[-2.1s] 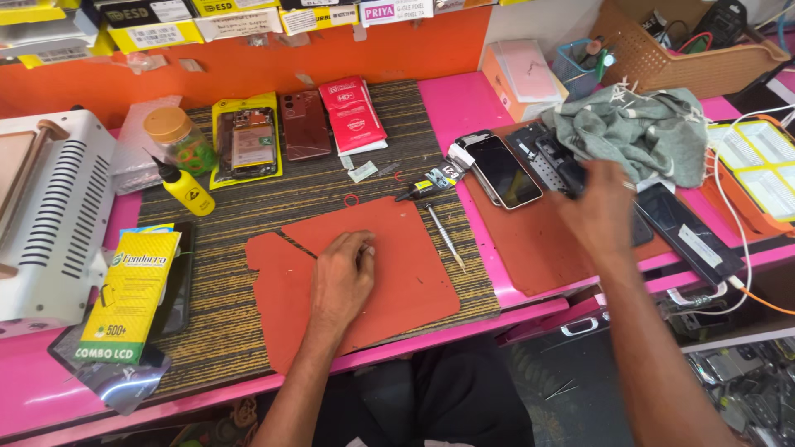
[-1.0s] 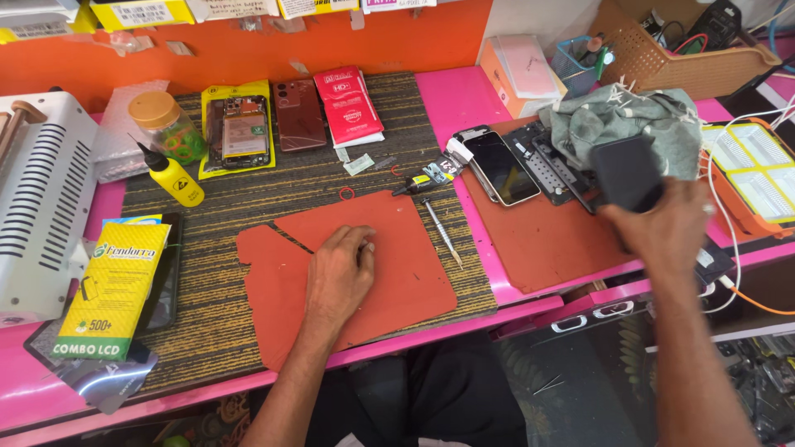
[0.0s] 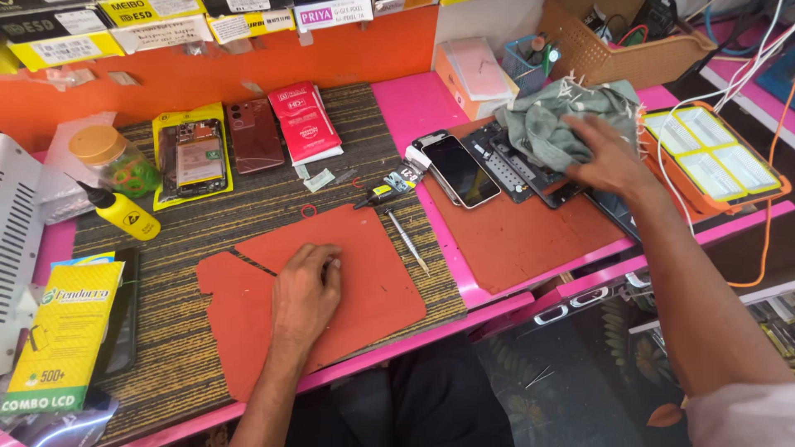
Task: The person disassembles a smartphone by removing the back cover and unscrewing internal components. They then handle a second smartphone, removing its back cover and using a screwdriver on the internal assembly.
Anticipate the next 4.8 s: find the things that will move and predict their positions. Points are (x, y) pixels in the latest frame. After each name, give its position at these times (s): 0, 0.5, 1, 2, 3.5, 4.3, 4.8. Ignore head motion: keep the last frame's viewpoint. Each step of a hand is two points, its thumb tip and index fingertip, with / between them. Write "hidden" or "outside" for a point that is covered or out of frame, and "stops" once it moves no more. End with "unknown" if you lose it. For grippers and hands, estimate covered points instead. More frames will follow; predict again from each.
gray-green cloth: (569, 122) (606, 107) (560, 115) (506, 172) stops
opened phone body with white battery: (515, 159) (515, 159) (515, 159) hidden (436, 237) (293, 301) (297, 298)
black phone midframe: (544, 176) (544, 176) (544, 176) hidden (415, 248) (239, 331) (280, 279)
black plate with perforated gray panel: (499, 165) (499, 165) (499, 165) (513, 148) (425, 241) (270, 304) (219, 262)
left hand: (333, 262)/(335, 250) (332, 261)/(334, 249) (329, 262)/(332, 250) (326, 264)/(328, 253) (292, 266)/(293, 248) (252, 337)/(231, 234) (220, 290)/(181, 199)
right hand: (575, 169)/(572, 123) (650, 109)/(647, 95) (556, 155)/(577, 154) (517, 179)/(562, 118) (452, 267)/(468, 213) (342, 307)/(325, 220) (361, 282)/(365, 192)

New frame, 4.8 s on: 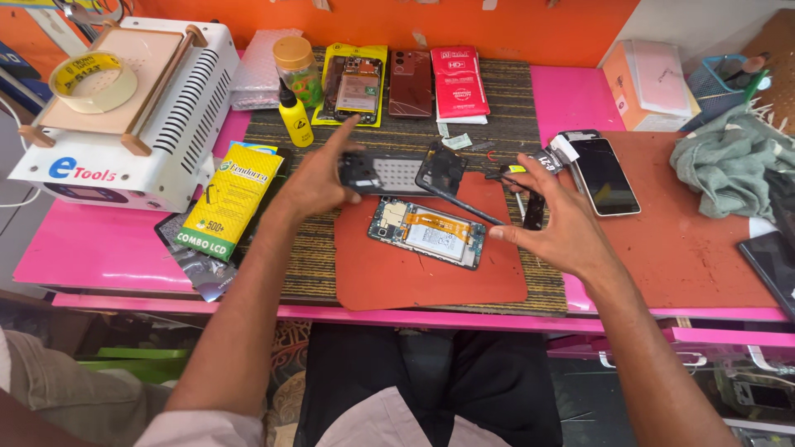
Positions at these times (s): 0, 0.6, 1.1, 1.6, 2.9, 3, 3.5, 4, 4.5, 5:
black phone midframe: (481, 189) (488, 205) (494, 173) (434, 231) (466, 194) (463, 198) (455, 207) (459, 203) (465, 193) (465, 193)
left hand: (358, 205)/(354, 117) (386, 244)/(405, 178) (411, 177)/(407, 161) (421, 173)/(420, 163) (383, 248)/(380, 242) (384, 244)/(381, 240) (386, 233)/(382, 225) (393, 217)/(393, 209) (392, 215)/(403, 201) (391, 238)/(399, 231)
right hand: (492, 237)/(524, 155) (494, 252)/(532, 182) (483, 220)/(539, 176) (452, 269)/(475, 193) (469, 231)/(510, 180) (466, 233)/(508, 181) (459, 239)/(498, 186) (460, 237)/(501, 187) (459, 235)/(495, 190) (460, 237)/(504, 196)

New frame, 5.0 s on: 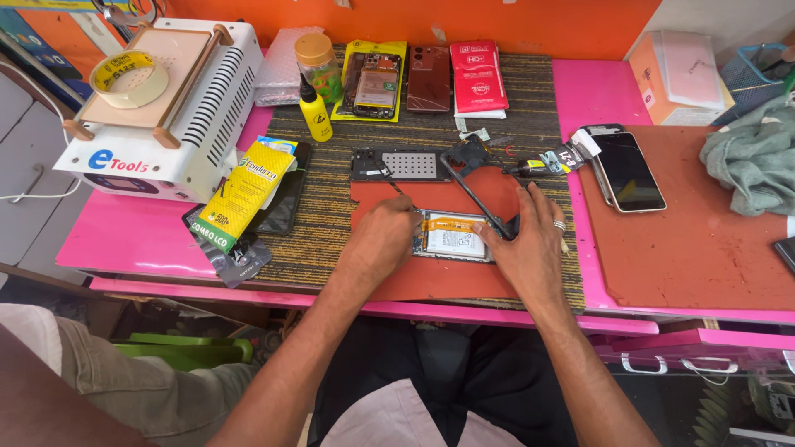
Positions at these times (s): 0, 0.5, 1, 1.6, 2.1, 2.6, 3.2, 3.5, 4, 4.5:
black phone midframe: (482, 186) (480, 187) (480, 195) (446, 234) (478, 193) (474, 202) (448, 235) stops
left hand: (406, 229)/(414, 222) (412, 228)/(411, 226) (396, 229)/(407, 222) (403, 260)/(399, 184) (401, 206)/(401, 197) (419, 219)/(415, 216) (370, 214)/(372, 195) (399, 262)/(403, 210) (395, 258)/(402, 210) (393, 222)/(404, 216)
right hand: (476, 229)/(522, 189) (480, 228)/(525, 189) (479, 228)/(527, 187) (479, 266)/(479, 204) (499, 240)/(523, 181) (499, 245)/(529, 183) (477, 267)/(488, 193) (478, 267)/(484, 201) (481, 257)/(484, 201) (506, 229)/(500, 214)

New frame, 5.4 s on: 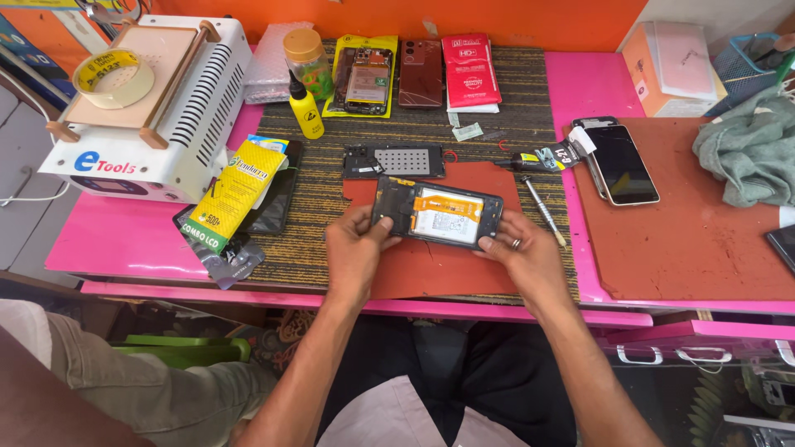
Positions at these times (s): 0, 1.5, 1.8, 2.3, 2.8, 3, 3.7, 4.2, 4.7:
opened phone body with white battery: (437, 214) (451, 237) (442, 235) stops
black phone midframe: (437, 212) (452, 214) (424, 182) (422, 218) (413, 219) (413, 217) (413, 221) (411, 224) (405, 222)
left hand: (389, 214)/(393, 204) (434, 248)/(432, 207) (400, 180)/(421, 155) (397, 197)/(426, 178) (390, 198)/(422, 181) (387, 197)/(417, 179) (391, 201)/(419, 182) (394, 200)/(426, 188) (384, 194)/(420, 184)
right hand: (484, 240)/(487, 209) (492, 256)/(503, 212) (506, 211)/(514, 183) (447, 160)/(447, 145) (454, 160)/(458, 159) (457, 161)/(461, 163) (445, 180)/(444, 172) (446, 185)/(449, 181) (449, 194)/(441, 176)

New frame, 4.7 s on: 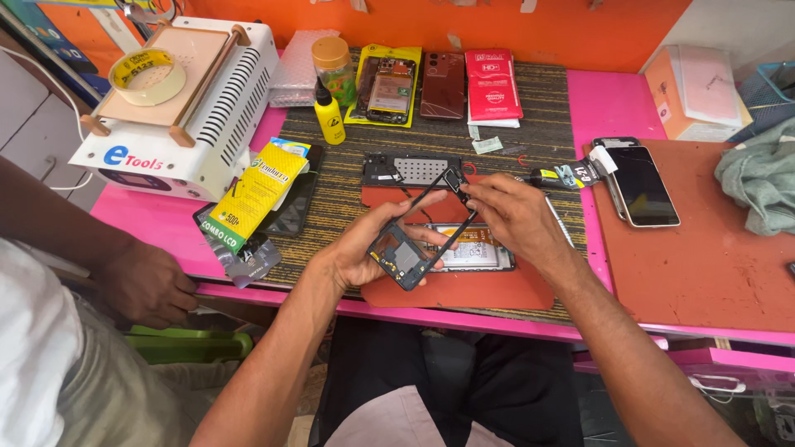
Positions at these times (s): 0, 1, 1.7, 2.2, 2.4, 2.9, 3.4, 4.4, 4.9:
black phone midframe: (425, 230) (480, 197) (404, 171) (453, 223) (463, 239) (465, 243) (463, 245) (473, 246) (467, 243)
left hand: (406, 201)/(442, 193) (472, 220)/(486, 175) (401, 187)/(392, 145) (433, 259)/(433, 174) (447, 274)/(453, 187) (457, 281)/(464, 193) (406, 239)/(405, 220) (419, 221)/(427, 218) (450, 201)/(453, 205)
right hand: (471, 204)/(463, 186) (523, 173)/(500, 165) (502, 114)/(448, 126) (496, 163)/(490, 160) (507, 229)/(506, 213) (511, 246)/(512, 218) (513, 247)/(511, 217) (500, 224)/(489, 229) (497, 199)/(486, 200)

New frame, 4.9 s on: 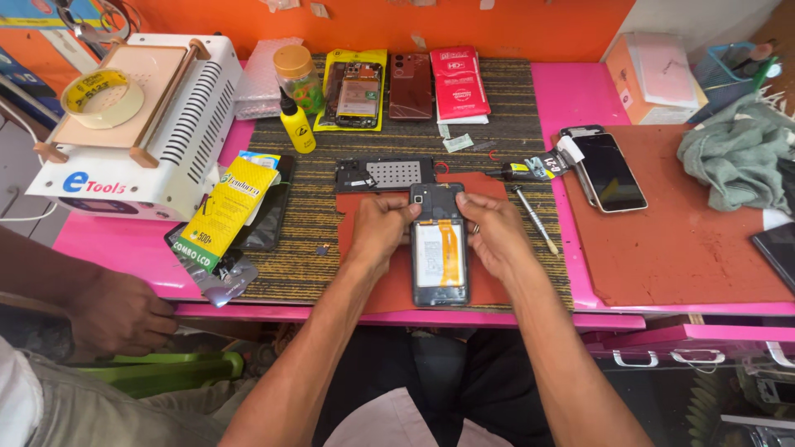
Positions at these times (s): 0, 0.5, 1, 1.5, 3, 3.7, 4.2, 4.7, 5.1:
opened phone body with white battery: (439, 245) (443, 247) (451, 229) (452, 215) (434, 241) stops
black phone midframe: (439, 245) (442, 247) (451, 229) (451, 215) (428, 236) (439, 239) stops
left hand: (417, 204)/(422, 208) (429, 231)/(430, 228) (409, 209)/(411, 213) (403, 220)/(410, 214) (362, 238)/(367, 230) (461, 221)/(463, 209) (458, 219)/(462, 205) (452, 216)/(462, 208) (458, 233)/(462, 212)
right hand: (463, 199)/(453, 201) (477, 193)/(470, 192) (478, 190)/(481, 197) (497, 181)/(489, 188) (481, 213)/(476, 204) (468, 241)/(474, 217) (463, 246)/(477, 213) (459, 243)/(479, 199) (469, 240)/(480, 195)

